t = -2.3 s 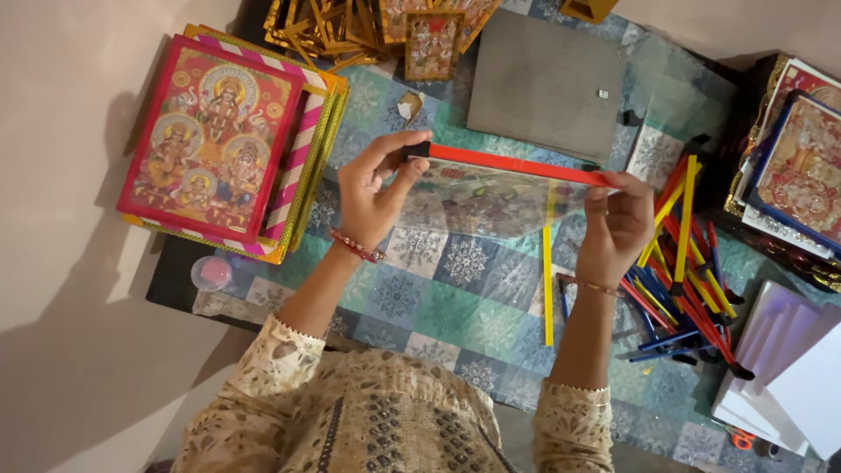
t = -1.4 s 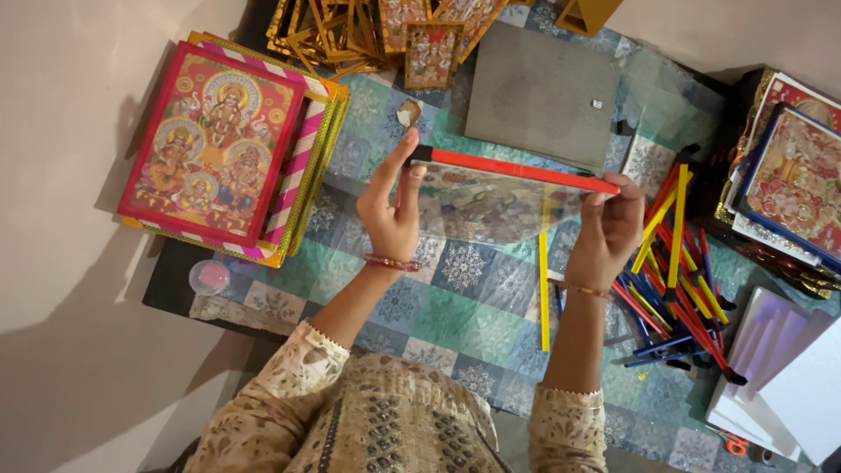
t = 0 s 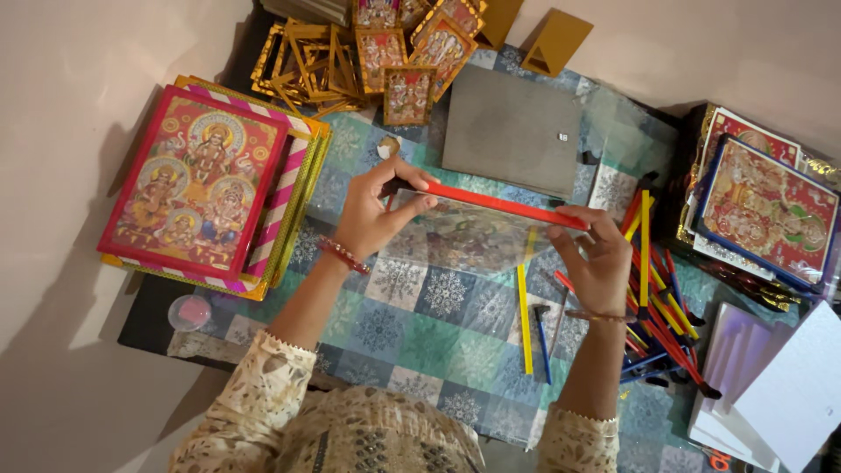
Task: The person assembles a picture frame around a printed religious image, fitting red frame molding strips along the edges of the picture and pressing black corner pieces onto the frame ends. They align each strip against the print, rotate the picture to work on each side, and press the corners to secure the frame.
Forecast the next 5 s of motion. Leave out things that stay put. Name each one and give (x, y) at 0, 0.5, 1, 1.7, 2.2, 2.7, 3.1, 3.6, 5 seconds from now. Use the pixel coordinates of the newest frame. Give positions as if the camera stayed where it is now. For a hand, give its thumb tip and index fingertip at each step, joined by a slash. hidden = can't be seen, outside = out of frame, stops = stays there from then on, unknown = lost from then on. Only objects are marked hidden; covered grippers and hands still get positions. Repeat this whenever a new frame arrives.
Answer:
religious picture with wooden backing and red frame edging: (476, 230) (474, 232) (474, 234) (479, 230) (479, 232) (474, 235) (466, 233) (467, 239) (494, 237)
left hand: (432, 200)/(420, 190) (435, 204)/(432, 189) (435, 205)/(428, 193) (432, 204)/(424, 172) (444, 210)/(434, 187) (431, 204)/(425, 163) (409, 207)/(405, 184) (421, 221)/(409, 198) (488, 212)/(496, 203)
right hand: (551, 232)/(561, 212) (558, 228)/(565, 212) (550, 233)/(563, 219) (491, 207)/(490, 193) (490, 217)/(492, 200) (476, 226)/(482, 194) (462, 214)/(460, 188) (464, 220)/(460, 201) (571, 234)/(581, 224)

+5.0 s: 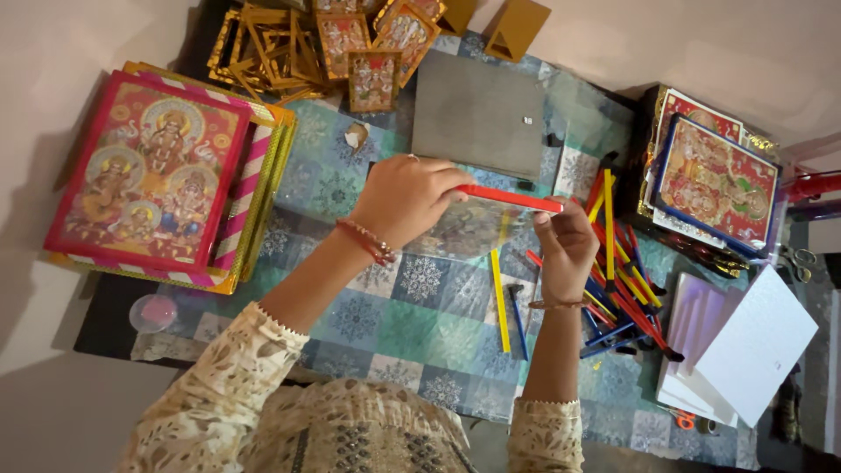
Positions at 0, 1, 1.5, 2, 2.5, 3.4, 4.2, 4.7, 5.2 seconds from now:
religious picture with wooden backing and red frame edging: (467, 221) (470, 223) (466, 222) (461, 221) (450, 213) (422, 252) stops
left hand: (459, 196)/(467, 186) (462, 207)/(472, 194) (451, 202)/(474, 182) (438, 200)/(470, 177) (393, 210)/(386, 187) (376, 204)/(383, 203) (360, 251)/(366, 250) (364, 254)/(376, 261) (369, 264)/(381, 263)
right hand: (540, 215)/(549, 205) (538, 219)/(554, 205) (540, 216)/(547, 199) (519, 210)/(516, 190) (526, 208)/(522, 195) (479, 233)/(474, 231) (461, 280)/(464, 265) stops

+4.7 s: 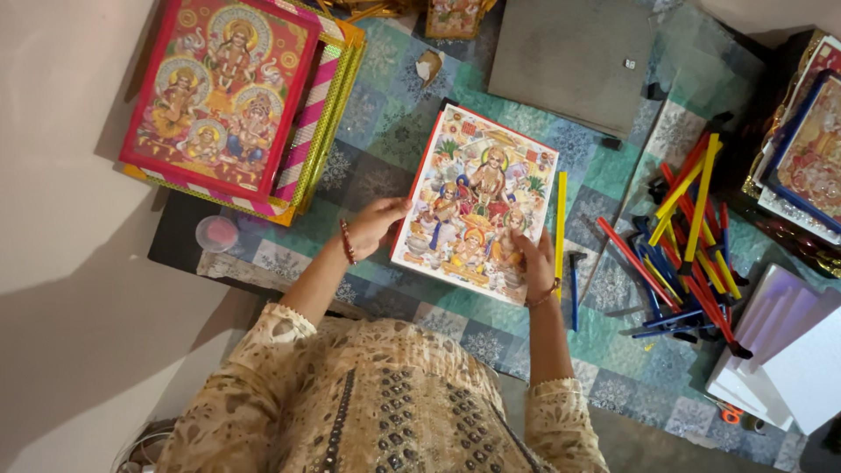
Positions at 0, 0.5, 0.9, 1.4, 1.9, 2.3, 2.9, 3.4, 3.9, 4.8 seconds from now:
religious picture with wooden backing and red frame edging: (476, 202) (477, 204) (476, 203) (516, 177) (470, 186) (439, 205) (427, 231) (449, 214) (455, 216) (458, 218)
left hand: (415, 198)/(426, 206) (419, 208)/(430, 208) (407, 205)/(417, 207) (435, 186)/(436, 176) (478, 183)/(487, 185) (441, 187)/(464, 194) (312, 212)/(337, 197) (362, 216)/(360, 201) (363, 229)/(364, 217) (375, 238)/(368, 218)
right hand: (517, 235)/(520, 224) (517, 233)/(521, 220) (514, 234)/(521, 222) (541, 231)/(572, 208) (508, 251)/(509, 215) (480, 272)/(446, 241) (439, 295)/(409, 263) (453, 273)/(431, 245) (460, 280)/(433, 249) (456, 277)/(439, 251)

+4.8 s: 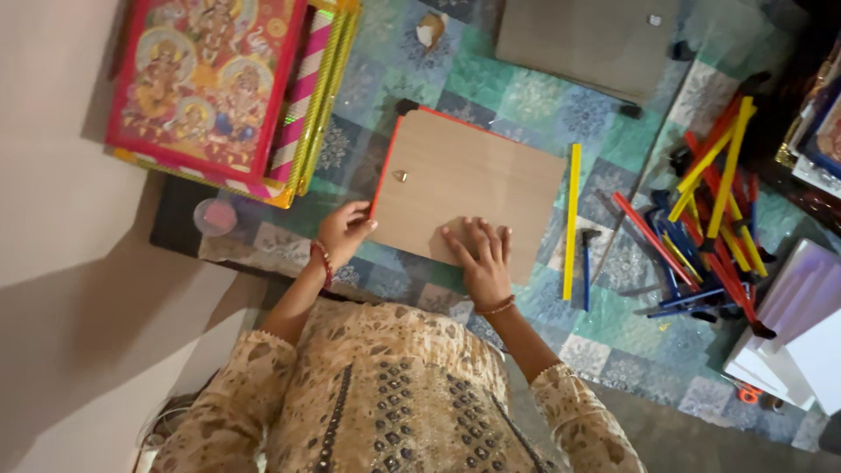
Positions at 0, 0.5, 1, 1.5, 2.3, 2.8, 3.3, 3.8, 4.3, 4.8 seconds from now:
religious picture with wooden backing and red frame edging: (467, 194) (457, 208) (446, 225) (435, 235) (434, 236) (433, 238) (432, 238) (430, 240) (429, 239) (432, 248)
left hand: (381, 216)/(374, 196) (370, 246)/(362, 226) (434, 169)/(432, 161) (491, 177)/(488, 169) (497, 178)/(489, 164) (500, 184)/(498, 173) (490, 178)/(492, 177) (490, 183)/(489, 174) (491, 185)/(489, 177) (496, 185)/(492, 182)
right hand: (465, 255)/(447, 229) (504, 250)/(537, 222) (470, 270)/(522, 234) (441, 307)/(502, 252) (442, 315)/(503, 250) (445, 315)/(502, 250) (444, 316)/(501, 250) (447, 317)/(499, 249) (516, 237)/(543, 219) (522, 199)/(515, 201)

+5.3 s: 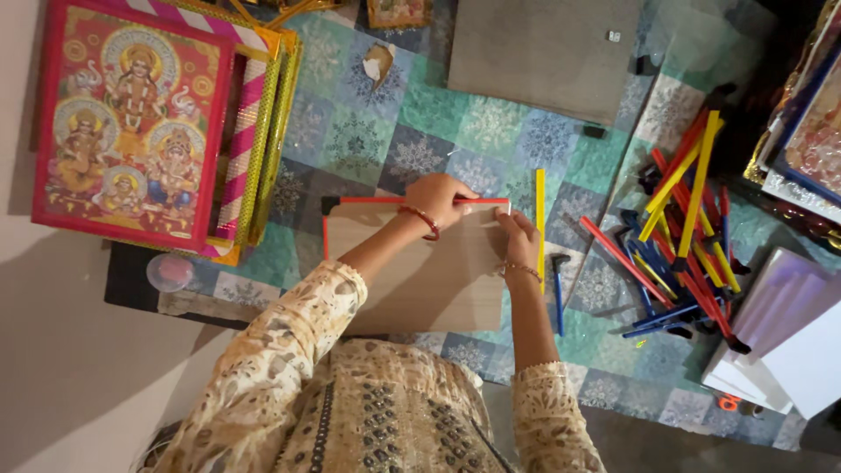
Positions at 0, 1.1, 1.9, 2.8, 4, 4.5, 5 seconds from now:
left hand: (468, 207)/(474, 195) (430, 206)/(431, 198) (429, 216)/(429, 207) (485, 206)/(485, 204) (474, 230)/(491, 214) (343, 212)/(343, 197) (345, 210)/(352, 200)
right hand: (501, 214)/(497, 216) (499, 204)/(497, 203) (496, 211)/(506, 192) (492, 219)/(508, 201) (494, 218)/(496, 207) (506, 217)/(511, 206) (513, 218)/(512, 206)

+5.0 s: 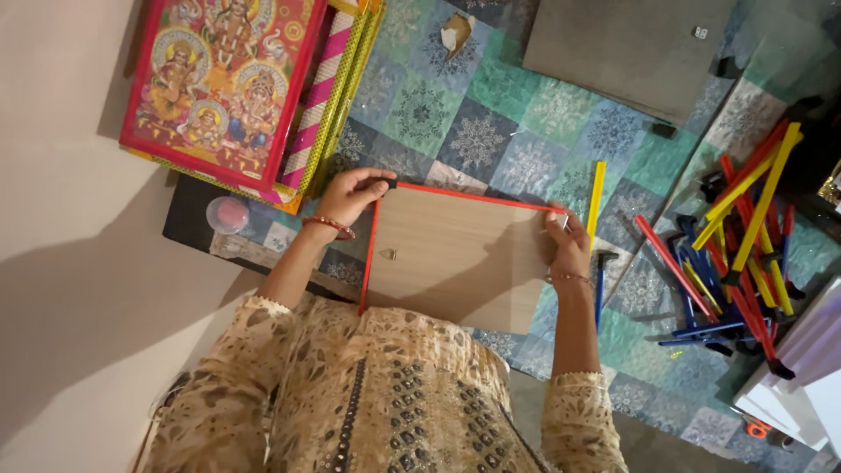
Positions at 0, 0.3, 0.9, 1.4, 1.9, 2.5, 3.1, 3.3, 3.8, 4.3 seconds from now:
religious picture with wooden backing and red frame edging: (459, 258) (462, 260) (492, 261) (472, 251) (471, 250) (470, 254) (488, 253) (521, 218) (544, 217) (548, 226)
left hand: (386, 186)/(393, 177) (388, 191)/(394, 180) (406, 212)/(417, 189) (414, 193)/(415, 180) (401, 181)/(408, 174) (403, 203)/(404, 186) (412, 206)/(410, 192) (432, 180)/(438, 158) (454, 156)/(472, 136) (471, 166)/(486, 157)
right hand: (551, 216)/(551, 205) (560, 221)/(557, 213) (614, 229)/(622, 213) (574, 215)/(578, 203) (565, 209)/(579, 189) (556, 212)/(568, 195) (589, 221)/(606, 207) (658, 220)/(691, 195) (676, 225)/(740, 204) (670, 243)/(730, 222)

